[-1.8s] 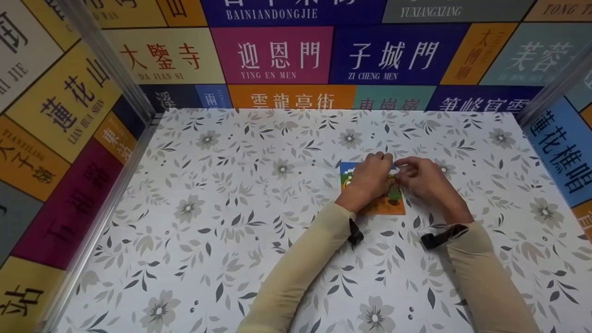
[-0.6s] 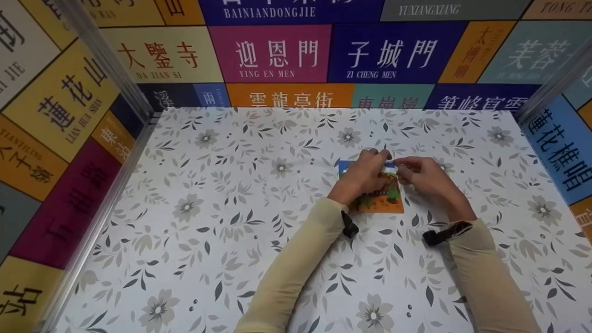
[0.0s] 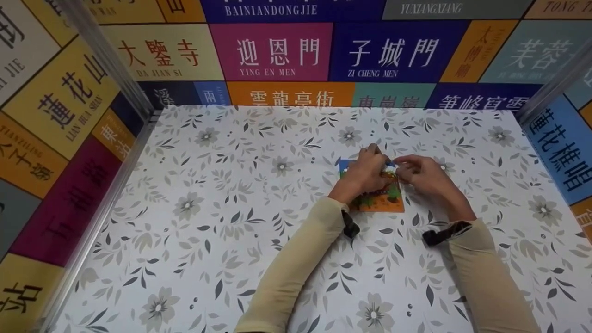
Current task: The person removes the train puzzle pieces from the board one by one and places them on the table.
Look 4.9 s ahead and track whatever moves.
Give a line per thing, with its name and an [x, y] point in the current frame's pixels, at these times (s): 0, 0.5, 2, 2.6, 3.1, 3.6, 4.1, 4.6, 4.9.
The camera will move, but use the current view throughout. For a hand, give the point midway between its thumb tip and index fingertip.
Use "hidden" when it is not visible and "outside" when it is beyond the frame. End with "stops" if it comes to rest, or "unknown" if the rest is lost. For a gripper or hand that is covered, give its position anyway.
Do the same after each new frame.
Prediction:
puzzle piece with cloud and red-brown patch: [389, 170] [388, 169] [367, 164] [323, 169] stops
left hand: [398, 168] [396, 165] [377, 159] [330, 163] [330, 163] [333, 164] [333, 164] [339, 161] [356, 165]

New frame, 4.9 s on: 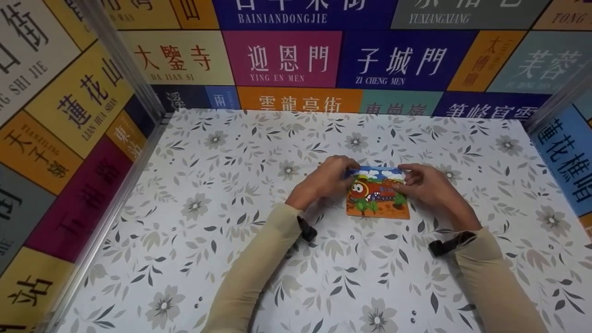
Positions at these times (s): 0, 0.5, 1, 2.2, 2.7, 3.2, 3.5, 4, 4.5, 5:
left hand: [363, 170] [376, 171] [379, 173] [382, 175] [380, 173] [382, 176] [385, 174] stops

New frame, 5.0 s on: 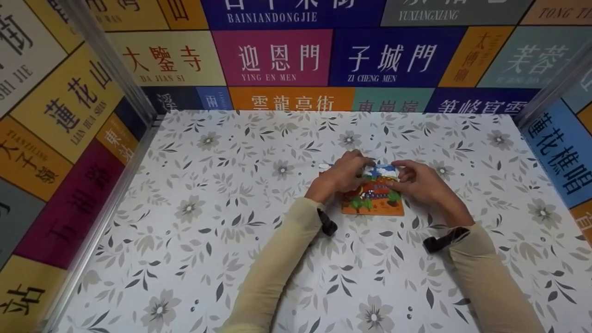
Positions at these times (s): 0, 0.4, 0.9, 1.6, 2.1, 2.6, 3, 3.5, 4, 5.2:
puzzle piece with blue sky and clouds: [371, 170] [371, 169] [356, 165] [321, 166] [308, 169] stops
left hand: [378, 168] [377, 164] [366, 162] [330, 162] [313, 163] [312, 166] [312, 165] [317, 164] [345, 168] [362, 172]

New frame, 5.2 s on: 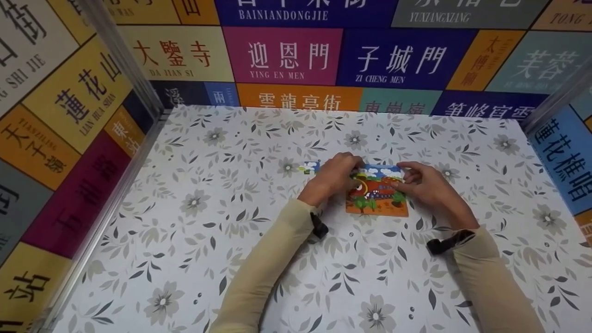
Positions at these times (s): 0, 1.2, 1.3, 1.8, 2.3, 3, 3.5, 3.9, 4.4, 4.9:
corner puzzle piece with sky and green patch: [358, 172] [358, 172] [358, 172] [358, 172] [359, 171] [359, 170] [358, 170] [357, 168] [353, 162] [339, 163]
left hand: [368, 172] [366, 169] [367, 169] [368, 172] [366, 175] [371, 172] [368, 170] [366, 169] [364, 159] [346, 160]

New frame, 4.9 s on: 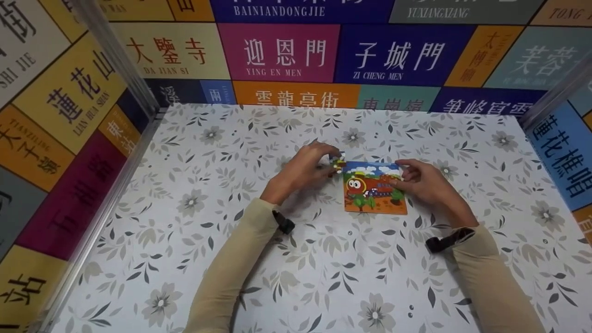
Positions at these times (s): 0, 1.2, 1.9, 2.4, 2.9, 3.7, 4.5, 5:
corner puzzle piece with sky and green patch: [337, 161] [294, 168] stops
left hand: [344, 158] [299, 163] [296, 167] [300, 167] [299, 161] [355, 181] [386, 183] [392, 181]

